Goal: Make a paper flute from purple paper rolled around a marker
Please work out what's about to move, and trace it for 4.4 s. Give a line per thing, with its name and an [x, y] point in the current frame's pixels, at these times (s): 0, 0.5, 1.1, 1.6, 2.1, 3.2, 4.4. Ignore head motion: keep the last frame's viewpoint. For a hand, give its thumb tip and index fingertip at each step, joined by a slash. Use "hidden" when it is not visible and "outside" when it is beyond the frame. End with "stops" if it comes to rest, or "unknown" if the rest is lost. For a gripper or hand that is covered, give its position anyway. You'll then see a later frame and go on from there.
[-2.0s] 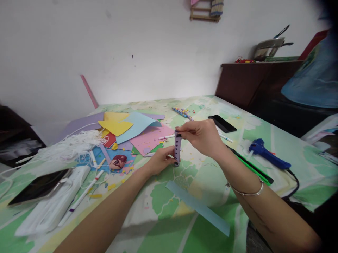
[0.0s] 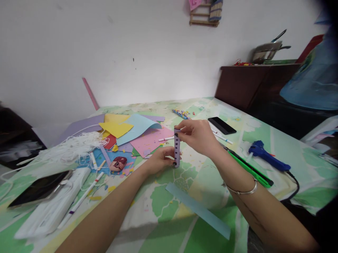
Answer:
purple paper flute: [177, 148] [176, 147] [172, 144] [163, 141] [165, 143] [161, 152] [159, 156]
left hand: [178, 164]/[181, 157] [178, 153]/[180, 152] [174, 146]/[175, 143] [163, 138]/[153, 127] [165, 140]/[159, 127] [152, 137]/[150, 139] [153, 142]/[151, 143]
right hand: [180, 134]/[175, 132] [179, 134]/[175, 132] [183, 141]/[179, 134] [174, 156]/[171, 156] [174, 152]/[172, 158] [176, 164]/[179, 169] [173, 169]/[178, 172]

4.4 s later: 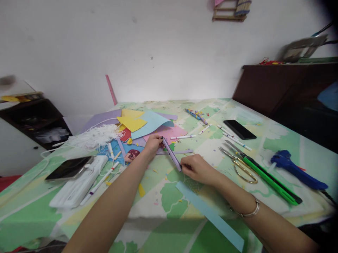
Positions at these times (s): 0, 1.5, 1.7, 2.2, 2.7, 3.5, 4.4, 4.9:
purple paper flute: [171, 154] [179, 150] [179, 149] [180, 147] [179, 145] [177, 148] [175, 151] [174, 153]
left hand: [165, 139]/[164, 140] [184, 138]/[184, 133] [183, 136]/[183, 129] [183, 135]/[183, 128] [184, 142]/[182, 138] [182, 158]/[181, 150] [180, 141]/[177, 136] [173, 135]/[172, 132]
right hand: [185, 168]/[189, 172] [186, 155]/[178, 152] [182, 155]/[178, 152] [181, 153]/[180, 154] [180, 160]/[178, 152] [179, 165]/[176, 161] [175, 166]/[175, 164] [173, 169]/[173, 169]

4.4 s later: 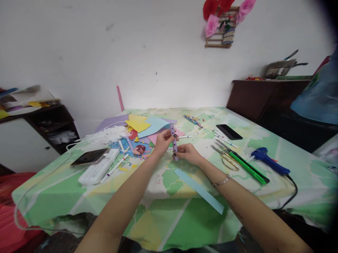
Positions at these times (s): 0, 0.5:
left hand: [177, 135]/[176, 132] [173, 130]/[172, 129]

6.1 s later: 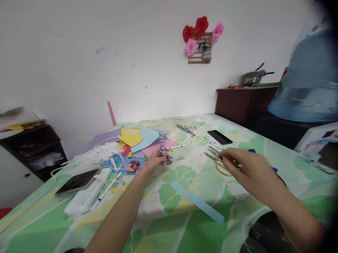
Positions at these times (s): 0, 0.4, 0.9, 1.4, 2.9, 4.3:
purple paper flute: [163, 148] [163, 150] [166, 153] [162, 154] [167, 152] [169, 152]
gold-handled scissors: [218, 162] [219, 162] [219, 163] [207, 163] [183, 156] [185, 156]
left hand: [170, 158]/[168, 151] [169, 156]/[169, 154] [168, 150]/[171, 147] [166, 147]/[169, 147] [170, 151]/[172, 154] [173, 153]/[175, 153]
right hand: [223, 162]/[221, 162] [228, 166]/[229, 168] [224, 165]/[229, 168] [212, 167]/[214, 167] [175, 165]/[180, 162] [177, 162]/[183, 159]

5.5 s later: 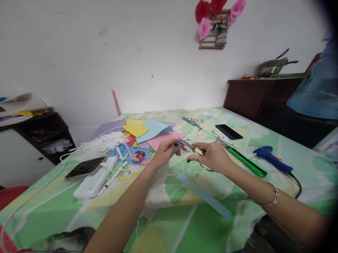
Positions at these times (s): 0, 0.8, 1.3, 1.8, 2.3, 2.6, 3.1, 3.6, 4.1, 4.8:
purple paper flute: [178, 148] [173, 149] [168, 148] [183, 141] [177, 152] [170, 145] [163, 143] [169, 141] [166, 145] [171, 145]
gold-handled scissors: [194, 149] [200, 143] [187, 147] [193, 137] [202, 132] [201, 143] [186, 162] [191, 150] [193, 153] [194, 154]
left hand: [180, 143]/[186, 149] [177, 142]/[181, 140] [175, 138]/[173, 136] [183, 146]/[185, 133] [185, 144]/[188, 141] [170, 134]/[173, 144] [160, 131]/[162, 138] [176, 140]/[174, 140] [175, 143]/[174, 141] [176, 144]/[176, 143]
right hand: [186, 156]/[193, 153] [192, 146]/[197, 146] [179, 148]/[181, 149] [184, 140]/[186, 138] [196, 134]/[194, 137] [193, 143]/[197, 149] [181, 165]/[186, 172] [184, 152]/[187, 158] [186, 157]/[192, 158] [188, 154]/[193, 158]

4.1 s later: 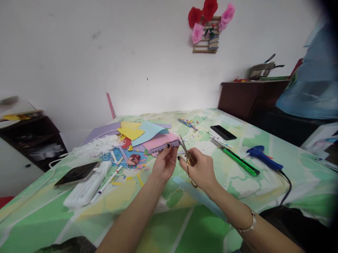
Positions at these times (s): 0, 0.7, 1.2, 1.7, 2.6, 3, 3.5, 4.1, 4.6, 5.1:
purple paper flute: [162, 148] [167, 148] [166, 149] [166, 150] [167, 151] [168, 150] [168, 150] [168, 150] [172, 151] [173, 151]
gold-handled scissors: [187, 155] [189, 156] [190, 156] [192, 155] [193, 157] [193, 158] [194, 158] [197, 157] [193, 156] [198, 155]
left hand: [171, 145]/[169, 144] [172, 146]/[171, 146] [170, 145]/[172, 144] [172, 149]/[172, 144] [170, 151]/[172, 148] [169, 151]/[172, 145] [170, 150]/[171, 147] [168, 149]/[172, 147] [171, 150]/[176, 149] [174, 149]/[177, 149]
right hand: [181, 159]/[187, 160] [183, 156]/[188, 160] [184, 157]/[190, 159] [184, 158]/[192, 160] [187, 156]/[192, 157] [186, 159]/[194, 160] [188, 158]/[194, 160] [189, 159]/[198, 161] [187, 159]/[196, 159] [192, 156]/[200, 158]

